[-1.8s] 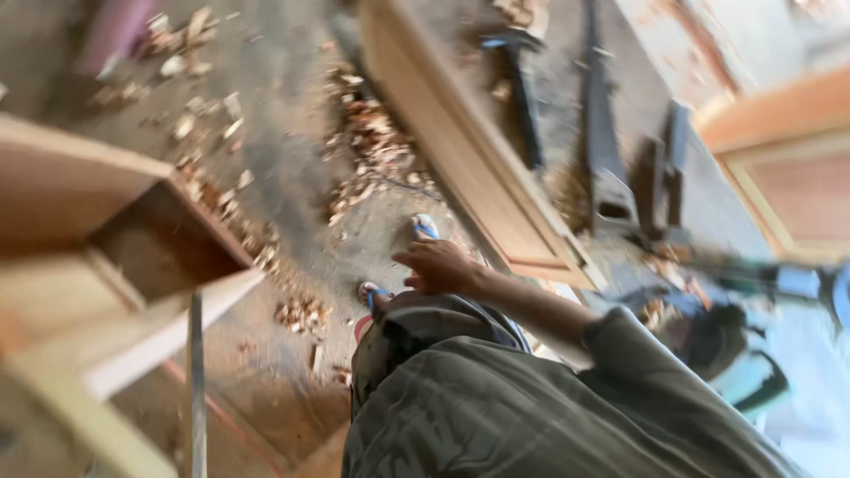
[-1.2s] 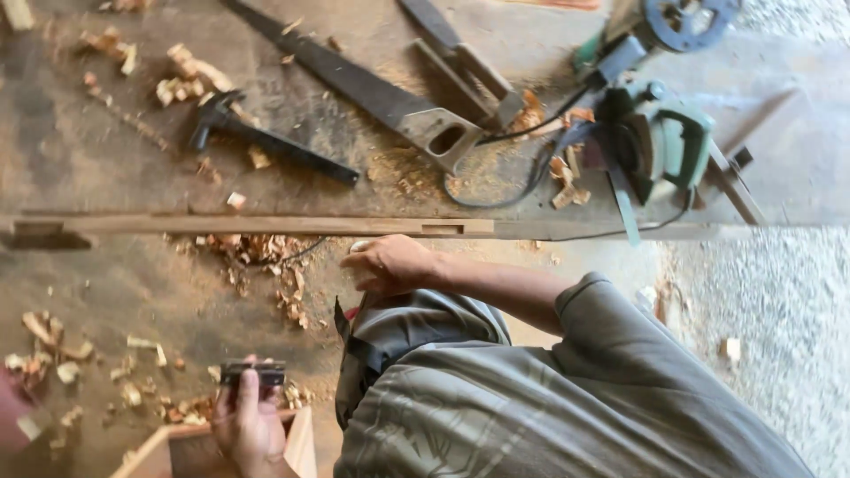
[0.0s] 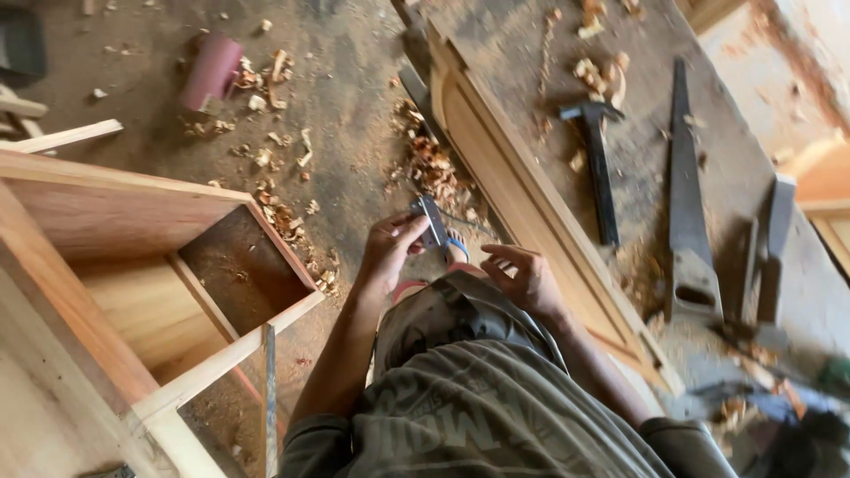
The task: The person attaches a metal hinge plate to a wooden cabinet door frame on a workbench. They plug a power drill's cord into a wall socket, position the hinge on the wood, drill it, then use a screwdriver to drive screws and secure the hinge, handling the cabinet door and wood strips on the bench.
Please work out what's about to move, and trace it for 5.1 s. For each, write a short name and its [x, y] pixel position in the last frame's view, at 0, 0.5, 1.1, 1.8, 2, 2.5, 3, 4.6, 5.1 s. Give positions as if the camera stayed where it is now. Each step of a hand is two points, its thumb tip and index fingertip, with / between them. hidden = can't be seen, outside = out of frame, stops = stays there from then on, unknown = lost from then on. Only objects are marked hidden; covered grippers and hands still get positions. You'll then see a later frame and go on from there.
small metal hinge: [430, 220] [297, 136] [191, 69] outside outside outside outside hidden hidden
dark green corded power drill: hidden hidden hidden hidden hidden hidden hidden [576, 31] outside
left hand: [421, 220]/[427, 217] [329, 261]/[330, 259] [204, 72]/[194, 74] outside outside outside outside unknown
right hand: [486, 266]/[483, 247] [484, 135]/[488, 112] outside outside outside outside outside [573, 38]/[580, 61] [550, 61]/[544, 64]

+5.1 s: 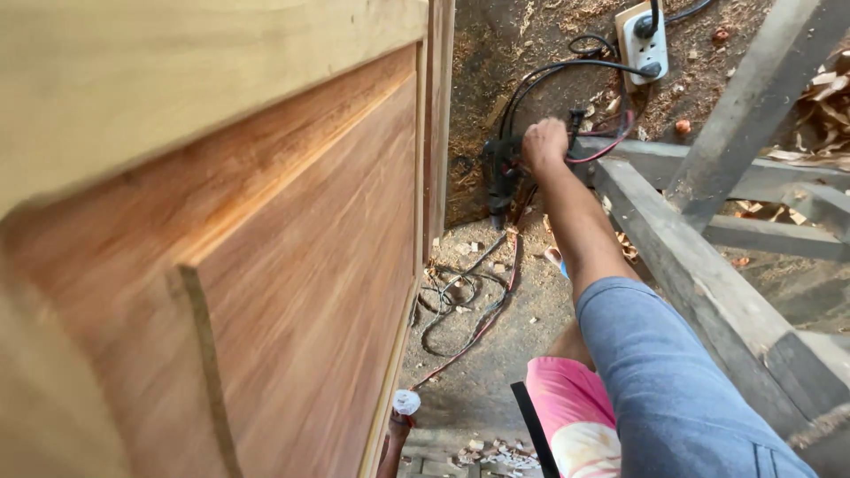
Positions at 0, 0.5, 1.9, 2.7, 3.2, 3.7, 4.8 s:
dark green corded power drill: [495, 224] outside outside outside stops
right hand: [531, 136]/[537, 137] [483, 246]/[492, 243] outside outside outside outside outside

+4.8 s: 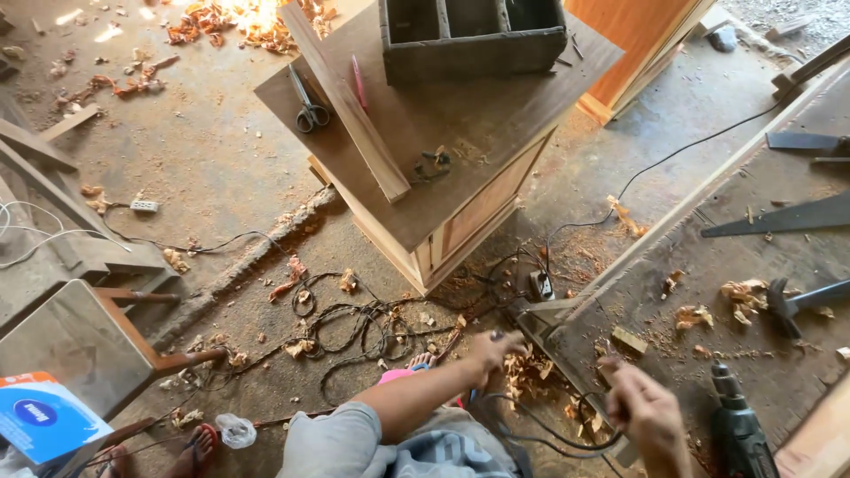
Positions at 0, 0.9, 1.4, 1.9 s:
left hand: [527, 338]/[527, 347] [604, 285]/[596, 297] [570, 418]/[581, 417] [524, 259]/[526, 264]
right hand: [625, 375]/[604, 367] outside [652, 397]/[616, 372] [529, 353]/[528, 355]

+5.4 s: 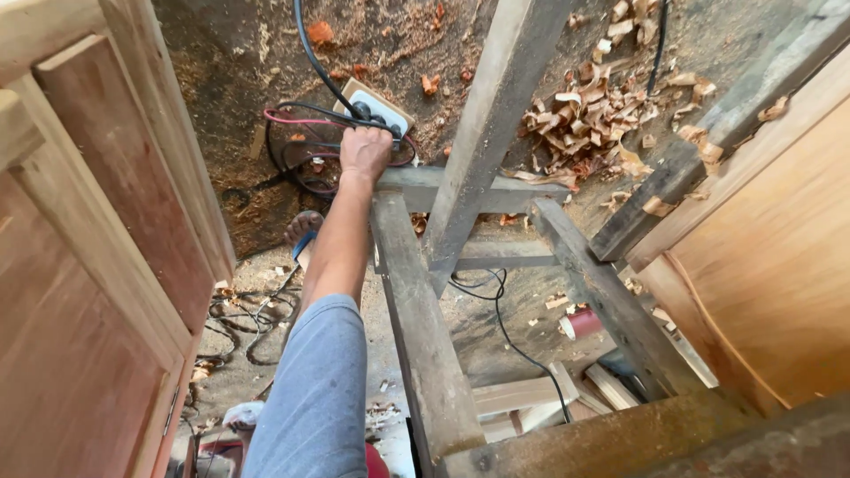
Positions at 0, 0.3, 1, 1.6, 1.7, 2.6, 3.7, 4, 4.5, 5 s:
left hand: [383, 141]/[382, 145] [388, 135]/[388, 139] [312, 307]/[301, 300] outside outside outside outside outside outside outside

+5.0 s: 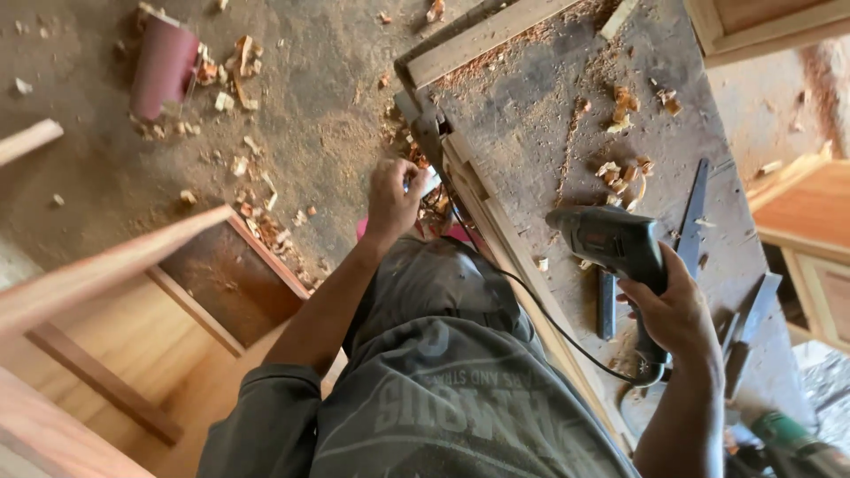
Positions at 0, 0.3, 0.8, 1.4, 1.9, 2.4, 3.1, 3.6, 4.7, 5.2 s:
small metal hinge: [425, 181] [454, 197] [468, 179] [471, 183] [470, 177] [474, 181] [472, 179] [474, 177] stops
dark green corded power drill: [614, 242] [613, 246] [619, 257] [617, 260] [617, 262] [603, 250] [610, 252] [644, 196] [608, 180] [608, 180]
left hand: [426, 171]/[415, 174] [451, 188]/[447, 186] [468, 178]/[459, 180] [473, 178]/[447, 177] [472, 177]/[462, 184] [478, 179]/[463, 187] [476, 182]/[467, 187] [473, 180]/[470, 184] [459, 176]/[470, 178] [416, 233]/[420, 231]
right hand: [623, 284]/[642, 245] [627, 285]/[649, 238] [636, 300]/[660, 252] [632, 303]/[657, 250] [635, 317]/[662, 258] [627, 299]/[649, 236] [631, 298]/[653, 237] [673, 249]/[664, 221] [651, 256]/[694, 248] [521, 271]/[533, 246]

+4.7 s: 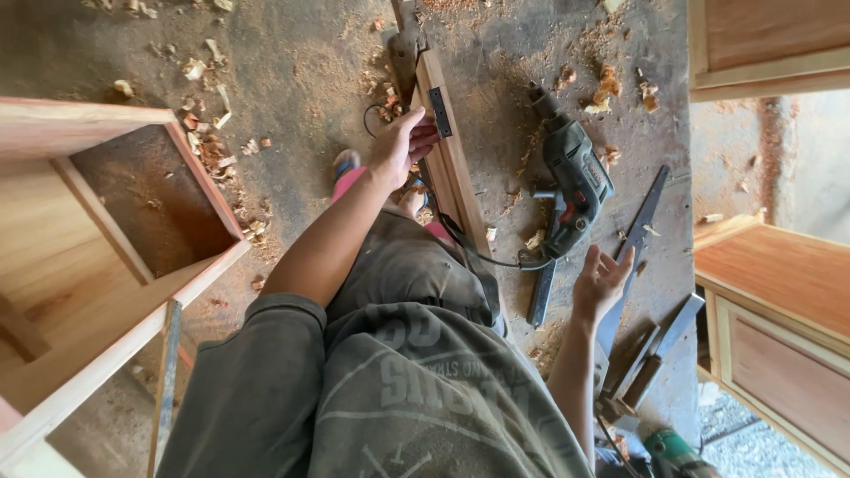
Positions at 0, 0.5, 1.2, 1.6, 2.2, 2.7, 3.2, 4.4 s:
small metal hinge: [440, 112] [440, 112] [440, 112] [440, 112] [438, 105] [432, 108] [422, 107] [421, 97]
left hand: [420, 110]/[431, 119] [361, 166]/[366, 168] [264, 183]/[267, 187] [310, 191]/[313, 193] [403, 137]/[433, 114] [426, 129]/[436, 116] [420, 115]/[413, 108] [380, 183]/[382, 199]
right hand: [590, 246]/[631, 248] [460, 223]/[478, 195] [428, 166]/[430, 121] [433, 169]/[438, 122] [467, 231]/[491, 199] [626, 311]/[634, 310] [617, 360]/[620, 361] [556, 473]/[555, 473]

